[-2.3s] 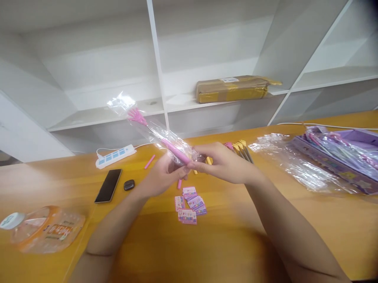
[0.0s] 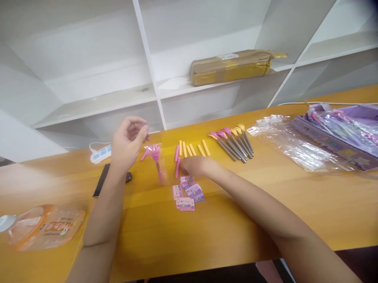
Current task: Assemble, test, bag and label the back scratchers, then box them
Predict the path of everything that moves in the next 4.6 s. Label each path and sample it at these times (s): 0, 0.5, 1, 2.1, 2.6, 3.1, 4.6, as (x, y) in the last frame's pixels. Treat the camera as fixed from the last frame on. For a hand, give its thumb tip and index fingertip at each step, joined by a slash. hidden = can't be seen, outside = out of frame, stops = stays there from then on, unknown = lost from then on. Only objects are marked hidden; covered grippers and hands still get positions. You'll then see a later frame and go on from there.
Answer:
pink back scratcher with handle: (158, 164) (158, 168) (161, 174) (163, 175) (166, 176) (163, 175) (162, 173)
clear plastic bag: (156, 157) (157, 158) (160, 164) (162, 167) stops
pink and purple label card: (186, 180) (182, 166) (169, 140) (162, 148) (161, 157) (158, 163) (161, 159)
left hand: (149, 127)/(145, 125) (149, 132)/(148, 128) (157, 141)/(155, 135) (157, 144)/(157, 138) (157, 145)/(158, 138) (156, 142)/(155, 136) (163, 151)/(162, 148)
right hand: (191, 188)/(188, 177) (188, 167)/(192, 167) (183, 142)/(179, 141) (176, 147)/(180, 146) (180, 149)/(171, 154) (176, 158)/(163, 156) (168, 160)/(163, 151)

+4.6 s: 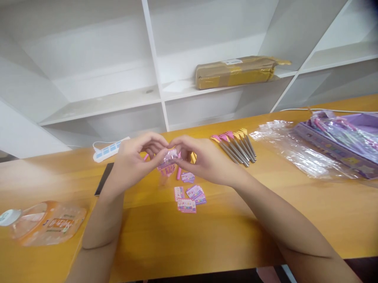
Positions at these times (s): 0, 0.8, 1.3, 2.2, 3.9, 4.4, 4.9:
pink back scratcher with handle: (167, 173) (166, 171) (167, 170) (165, 169) (364, 117) (342, 128) hidden
clear plastic bag: (168, 167) (167, 166) (167, 166) (166, 164) (359, 110) (336, 125) hidden
pink and purple label card: (169, 158) (167, 155) (167, 155) (166, 153) (350, 96) (323, 118) hidden
left hand: (169, 151)/(167, 149) (171, 159)/(170, 148) (164, 160)/(168, 145) (162, 159)/(167, 143) (157, 142)/(154, 128) (157, 144)/(156, 129) (159, 146)/(160, 131)
right hand: (173, 161)/(169, 151) (169, 159)/(178, 162) (179, 161)/(179, 162) (178, 167)/(177, 163) (360, 125)/(369, 127) (342, 126)/(343, 129) (252, 130)/(251, 132)

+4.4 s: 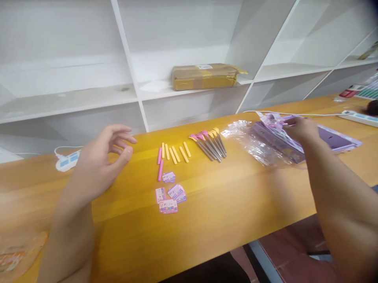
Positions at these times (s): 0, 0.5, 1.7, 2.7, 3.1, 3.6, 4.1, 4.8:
telescopic metal scratcher with pink claw: (212, 144) (212, 144) (237, 120) (225, 105) (209, 114) (208, 114) stops
pink handle grip: hidden hidden (129, 155) (137, 150) (137, 150) (138, 149) (140, 147) (140, 144)
left hand: (132, 148)/(130, 133) (134, 150)/(135, 135) (128, 160)/(127, 161) (133, 158)/(138, 152) (130, 157)/(136, 152) (128, 158)/(136, 151) (130, 155)/(141, 148) (127, 153)/(137, 146)
right hand: (281, 125)/(282, 128) (222, 130)/(221, 132) (233, 115)/(237, 120) (234, 86)/(222, 105) (231, 88)/(219, 106) (227, 90)/(219, 107) (227, 91)/(217, 107) (224, 95)/(216, 109)

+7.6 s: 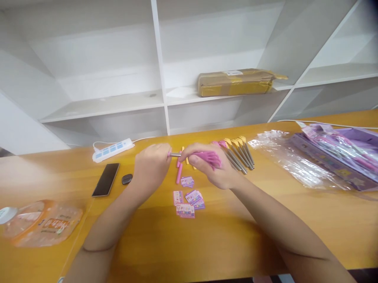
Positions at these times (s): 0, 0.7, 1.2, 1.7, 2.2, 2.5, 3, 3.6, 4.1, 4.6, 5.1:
telescopic metal scratcher with pink claw: (188, 156) (191, 170) (178, 149) (182, 149) (183, 147) (182, 142) (193, 119) (193, 118) (193, 118) (177, 135) (177, 151)
pink handle grip: (162, 155) (166, 161) (152, 145) (164, 156) (142, 146) (130, 139) (108, 129) (109, 132) (109, 133) hidden hidden
left hand: (165, 152)/(164, 162) (164, 164)/(166, 170) (151, 145)/(155, 152) (168, 157)/(159, 162) (166, 151)/(161, 157) (149, 147)/(150, 153) (107, 131)/(103, 138) (106, 132)/(107, 141) (106, 132)/(106, 142) (129, 146)/(132, 152) (151, 153)/(153, 160)
right hand: (188, 157)/(181, 165) (190, 172)/(189, 181) (198, 153)/(185, 150) (195, 139)/(185, 138) (193, 145)/(182, 140) (202, 135)/(195, 136) (268, 110)/(262, 105) (275, 108)/(279, 101) (276, 103)/(272, 103) (215, 128)/(207, 128) (188, 147)/(186, 151)

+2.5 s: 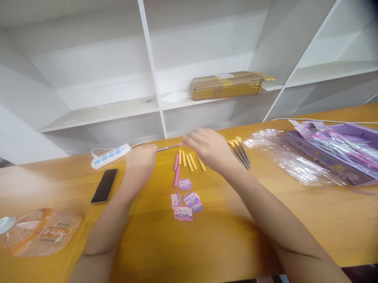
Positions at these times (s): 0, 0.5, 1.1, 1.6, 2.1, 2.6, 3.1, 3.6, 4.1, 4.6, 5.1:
telescopic metal scratcher with pink claw: (176, 145) (186, 123) (186, 121) (185, 122) (170, 138) (171, 154) (172, 153) (173, 151) (181, 122) (191, 117) (192, 117)
pink handle grip: (126, 145) (105, 135) (106, 139) (105, 140) hidden hidden hidden hidden (97, 138) (104, 137) (105, 138)
left hand: (144, 151)/(147, 157) (103, 138)/(100, 144) (103, 139)/(104, 148) (102, 139)/(103, 148) (125, 151)/(128, 157) (147, 157)/(150, 164) (148, 156)/(150, 163) (150, 155)/(152, 162) (93, 136)/(95, 144) (101, 137)/(101, 144) (103, 138)/(103, 145)
right hand: (195, 138)/(188, 139) (259, 111)/(253, 106) (264, 108)/(268, 102) (265, 104)/(261, 104) (206, 131)/(198, 131) (181, 150)/(179, 154) (182, 149)/(181, 153) (183, 147)/(186, 150) (256, 103)/(259, 107) (279, 98)/(267, 96) (277, 104)/(267, 96)

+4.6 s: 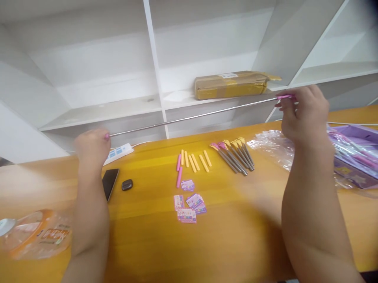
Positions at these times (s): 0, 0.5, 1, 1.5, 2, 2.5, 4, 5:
telescopic metal scratcher with pink claw: (196, 116) (197, 117) (192, 122) (175, 149) (177, 149) (176, 150) (195, 118) (194, 121)
pink handle grip: (106, 137) (107, 138) (128, 143) hidden hidden hidden (108, 137) (107, 139)
left hand: (103, 136)/(103, 144) (105, 137)/(105, 145) (124, 143)/(124, 150) (153, 157)/(155, 163) (155, 156)/(156, 162) (156, 154)/(155, 162) (107, 137)/(108, 145) (105, 138)/(107, 146)
right hand: (288, 98)/(275, 96) (284, 104)/(275, 96) (255, 107)/(244, 104) (182, 150)/(181, 147) (186, 150)/(182, 149) (189, 147)/(183, 147) (284, 103)/(279, 96) (277, 104)/(272, 103)

